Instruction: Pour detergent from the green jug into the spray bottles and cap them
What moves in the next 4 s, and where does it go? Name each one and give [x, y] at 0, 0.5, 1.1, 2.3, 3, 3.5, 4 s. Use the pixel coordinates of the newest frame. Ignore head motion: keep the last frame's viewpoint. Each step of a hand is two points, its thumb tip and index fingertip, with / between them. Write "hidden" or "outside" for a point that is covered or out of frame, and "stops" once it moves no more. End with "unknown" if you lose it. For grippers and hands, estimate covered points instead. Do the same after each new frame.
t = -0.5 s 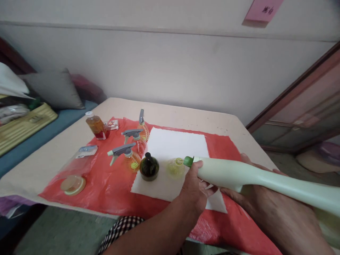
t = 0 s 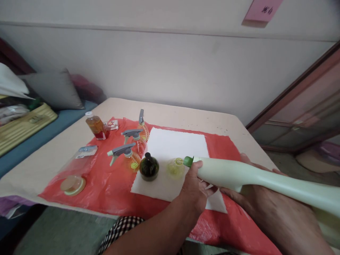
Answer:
pale green detergent jug: [271, 190] [270, 189] [270, 189] [267, 183] [188, 136] stops
grey spray head with pink trigger: hidden hidden hidden hidden hidden [210, 170] [221, 158]
left hand: [200, 162]/[205, 164] [200, 162]/[204, 163] [199, 162]/[204, 163] [206, 163]/[205, 160] [230, 192]/[224, 170] [224, 208]/[228, 208] [185, 175]/[170, 152]

